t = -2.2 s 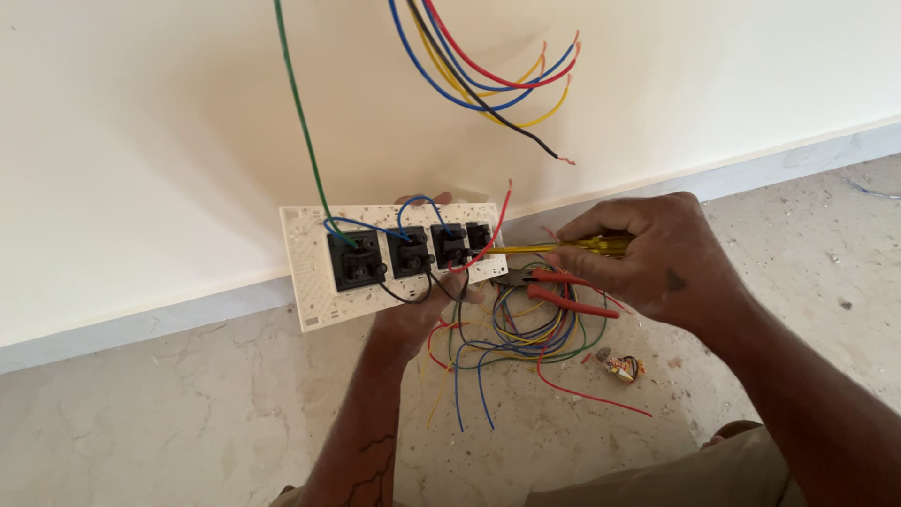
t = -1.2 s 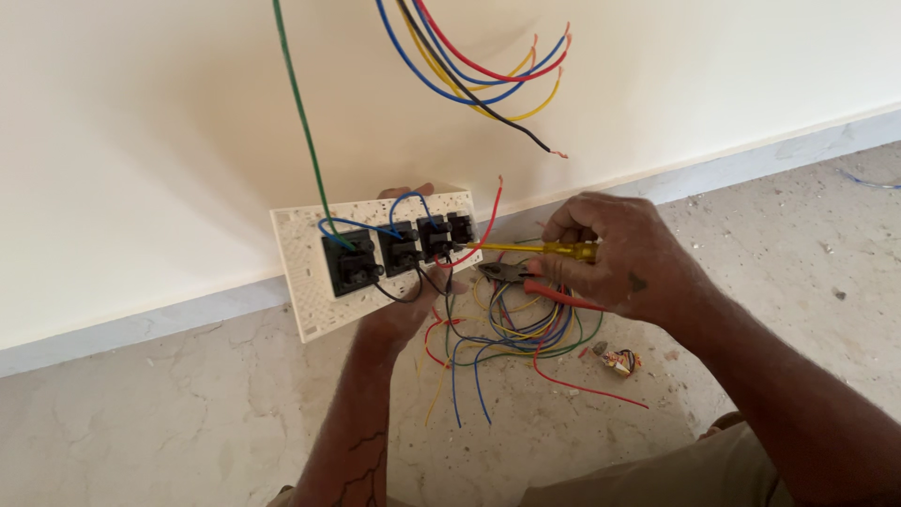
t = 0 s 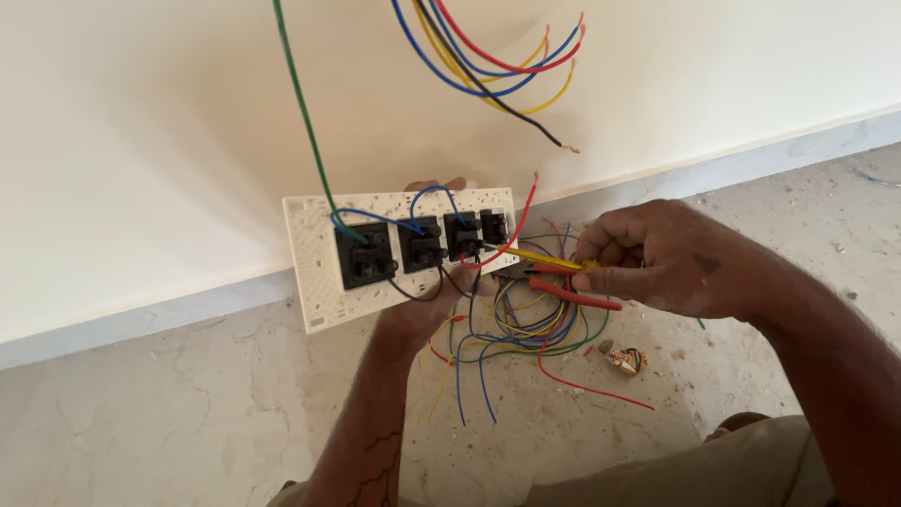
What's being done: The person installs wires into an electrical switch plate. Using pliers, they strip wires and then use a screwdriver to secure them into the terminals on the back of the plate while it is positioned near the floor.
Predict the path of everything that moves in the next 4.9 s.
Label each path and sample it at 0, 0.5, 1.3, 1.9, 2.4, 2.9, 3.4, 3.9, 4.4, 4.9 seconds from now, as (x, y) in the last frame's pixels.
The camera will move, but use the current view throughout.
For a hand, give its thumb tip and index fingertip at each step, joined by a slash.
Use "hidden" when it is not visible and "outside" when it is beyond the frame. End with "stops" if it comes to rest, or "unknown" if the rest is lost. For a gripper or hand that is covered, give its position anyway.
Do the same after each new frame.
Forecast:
white switch plate with black sockets: (403, 252) (393, 251) (404, 254) (397, 254) (388, 244) (419, 260) (425, 265) (423, 262) (393, 248) (399, 253)
yellow screwdriver: (555, 262) (550, 254) (558, 244) (558, 252) (610, 185) (552, 233) (525, 250) (524, 230) (578, 239) (573, 238)
short black wire: (472, 293) (466, 291) (468, 295) (468, 296) (468, 287) (501, 299) (501, 305) (501, 302) (473, 289) (476, 293)
left hand: (470, 259)/(438, 196) (465, 261)/(429, 193) (468, 264)/(438, 199) (466, 265)/(435, 198) (464, 259)/(432, 190) (501, 271)/(469, 207) (507, 273)/(480, 211) (496, 270)/(474, 214) (467, 257)/(430, 195) (469, 263)/(437, 199)
right hand: (571, 284)/(584, 283) (544, 271)/(572, 238) (565, 249)/(585, 245) (549, 270)/(579, 244) (624, 209)/(639, 195) (505, 266)/(501, 271) (515, 264)/(522, 279) (506, 265)/(510, 271) (577, 249)/(589, 233) (579, 249)/(585, 229)

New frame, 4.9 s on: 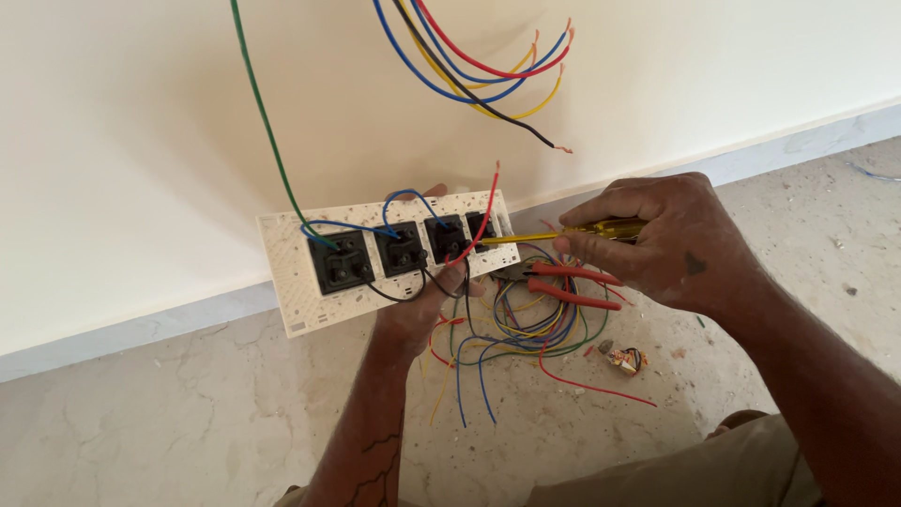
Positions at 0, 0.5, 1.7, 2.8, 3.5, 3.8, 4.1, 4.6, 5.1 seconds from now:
yellow screwdriver: (560, 235) (564, 236) (542, 257) (513, 293) (521, 295) (517, 286) (517, 291) (513, 286) (508, 296)
short black wire: (466, 292) (460, 297) (450, 303) (440, 311) stops
left hand: (459, 262)/(425, 200) (456, 266)/(433, 206) (447, 261)/(430, 205) (429, 276)/(440, 220) (427, 297)/(438, 232) (426, 289)/(434, 235) (427, 293)/(440, 236) (425, 276)/(433, 234) (430, 287)/(435, 267)
right hand: (566, 246)/(572, 226) (559, 253)/(557, 231) (529, 278)/(550, 257) (520, 293)/(534, 310) (521, 293)/(527, 308) (518, 306)/(522, 285) (520, 301)/(537, 307) (514, 303)/(517, 282) (517, 306)/(529, 299)

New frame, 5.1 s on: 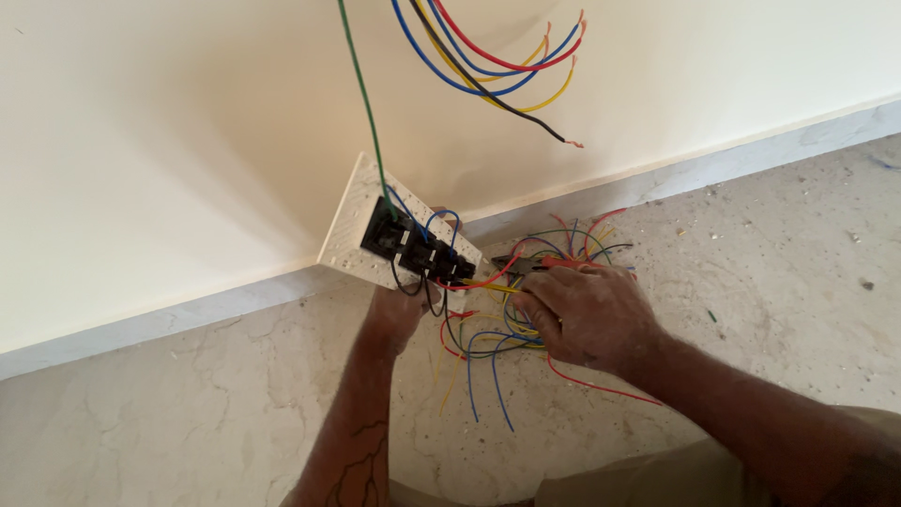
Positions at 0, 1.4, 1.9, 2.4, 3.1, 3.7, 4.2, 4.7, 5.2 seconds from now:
white switch plate with black sockets: (403, 242) (402, 242) (405, 246) (407, 218) (440, 207) (454, 185) (450, 184) (451, 180) (400, 197)
yellow screwdriver: (510, 290) (476, 289) (480, 292) (521, 392) (465, 391) stops
red-handled pliers: (541, 265) (541, 265) (541, 265) (541, 265) (541, 265) (541, 265) (545, 276) (544, 270) (509, 337)
short black wire: (446, 307) (450, 301) (450, 304) (441, 295) (449, 296) (477, 294) (467, 259) (470, 257) (471, 270)
left hand: (436, 284)/(440, 265) (437, 272)/(441, 220) (441, 266)/(443, 223) (433, 268)/(436, 256) (450, 255)/(459, 250) (462, 298)/(480, 283) (470, 325)/(499, 317) (480, 287)/(498, 277) (474, 272)/(466, 274)
right hand: (521, 302)/(533, 295) (531, 293)/(540, 278) (530, 282)/(543, 286) (564, 385)/(551, 372) (463, 362)/(456, 338) (489, 324)/(485, 315) (561, 299)/(566, 259) (556, 282)/(582, 278) (524, 353)/(524, 358)

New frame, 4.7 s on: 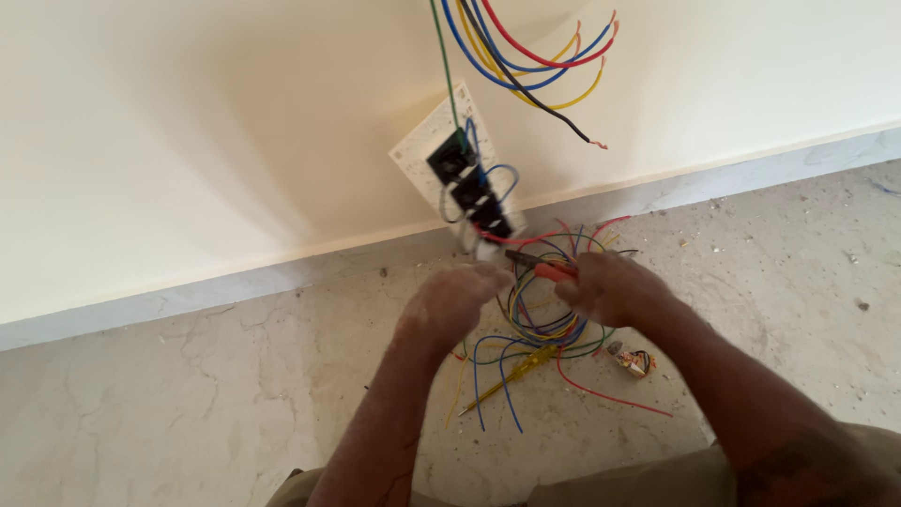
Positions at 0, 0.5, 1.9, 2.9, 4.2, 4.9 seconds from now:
white switch plate with black sockets: (463, 179) (411, 192) (416, 196) (416, 198) (421, 188) (448, 194)
red-handled pliers: (556, 272) (534, 330) (503, 321) (521, 304) (528, 290) (533, 294)
left hand: (486, 287)/(504, 278) (481, 272)/(472, 273) (484, 268)/(477, 278) (484, 254)/(473, 260) (500, 275)/(476, 275) (491, 273)/(473, 285)
right hand: (560, 287)/(585, 285) (531, 353)/(529, 360) (498, 337)/(485, 351) (510, 314)/(504, 333) (524, 303)/(548, 311) (523, 311)/(537, 336)

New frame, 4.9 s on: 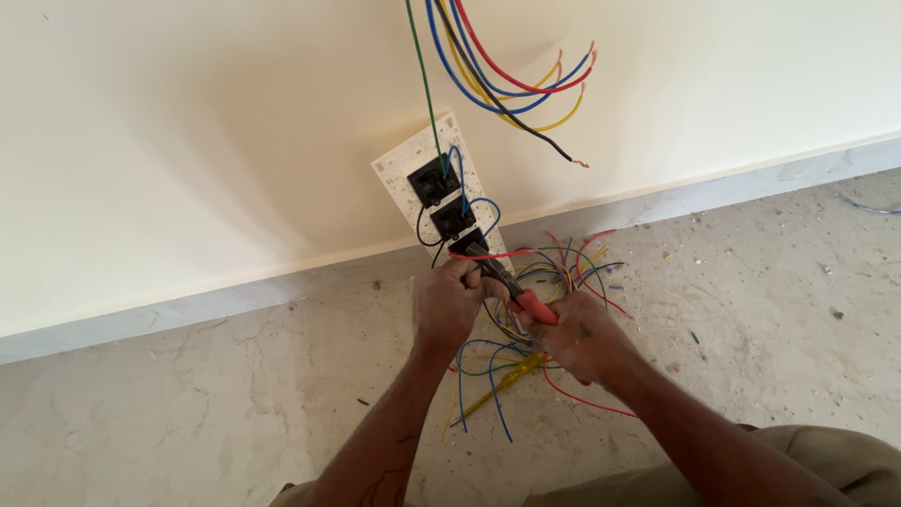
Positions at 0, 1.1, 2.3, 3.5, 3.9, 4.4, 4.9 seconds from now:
yellow screwdriver: (504, 383) (492, 391) (501, 304) (535, 264) (487, 306) (524, 264) (527, 273)
red-handled pliers: (528, 301) (567, 355) stops
short black wire: (474, 266) (485, 262) (496, 263) stops
left hand: (486, 280)/(468, 293) (495, 263)/(495, 260) (495, 269)/(500, 269) (502, 273)/(503, 270) (498, 268)/(502, 263) stops
right hand: (517, 318)/(532, 342) (524, 366)/(507, 359) (519, 270)/(515, 265) (525, 266)/(520, 289) (523, 285)/(515, 264) (534, 268)/(529, 256) (515, 271)/(521, 293)

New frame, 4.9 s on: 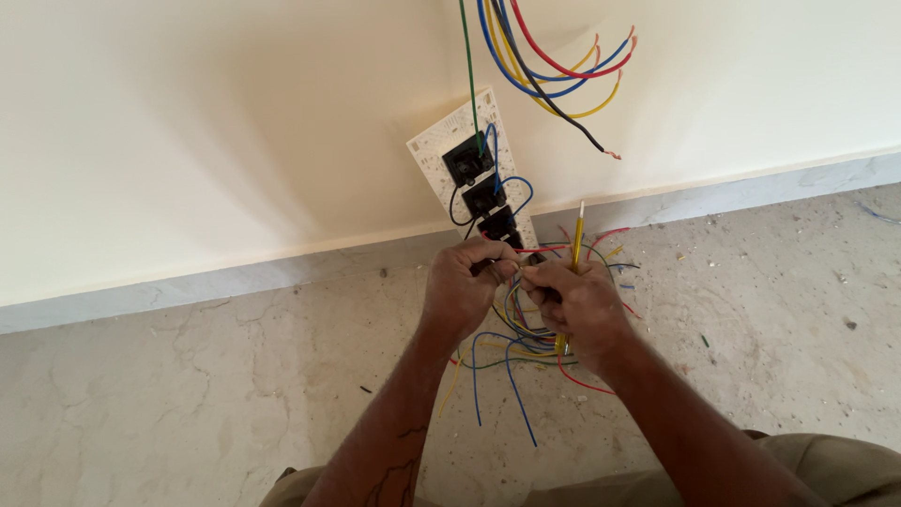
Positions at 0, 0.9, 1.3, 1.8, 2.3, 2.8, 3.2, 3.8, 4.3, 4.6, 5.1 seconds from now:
white switch plate with black sockets: (476, 183) (482, 191) (480, 189) (481, 188) (469, 205) (473, 226) (427, 223) (410, 216) stops
yellow screwdriver: (574, 268) (574, 268) (594, 260) (587, 260) (577, 256) (608, 251) (576, 264) (603, 243) (565, 261) stops
short black wire: (510, 262) (513, 272) (514, 265) (515, 273) (509, 278) (515, 283) (496, 295) (487, 278) stops
left hand: (512, 265)/(515, 260) (521, 276)/(522, 272) (516, 262)/(518, 262) (512, 270)/(519, 272) (443, 281)/(433, 252) (533, 311)/(529, 285) (523, 295)/(523, 263) (501, 262)/(490, 237) (487, 260)/(478, 238) stops
right hand: (530, 268)/(535, 291) (542, 270)/(532, 263) (539, 270)/(529, 271) (526, 282)/(524, 273) (539, 278)/(540, 280) (551, 265)/(550, 270) (532, 287)/(531, 285) (594, 278)/(585, 245) (573, 270)/(569, 245) (566, 271)/(568, 253) (568, 275)/(566, 256)

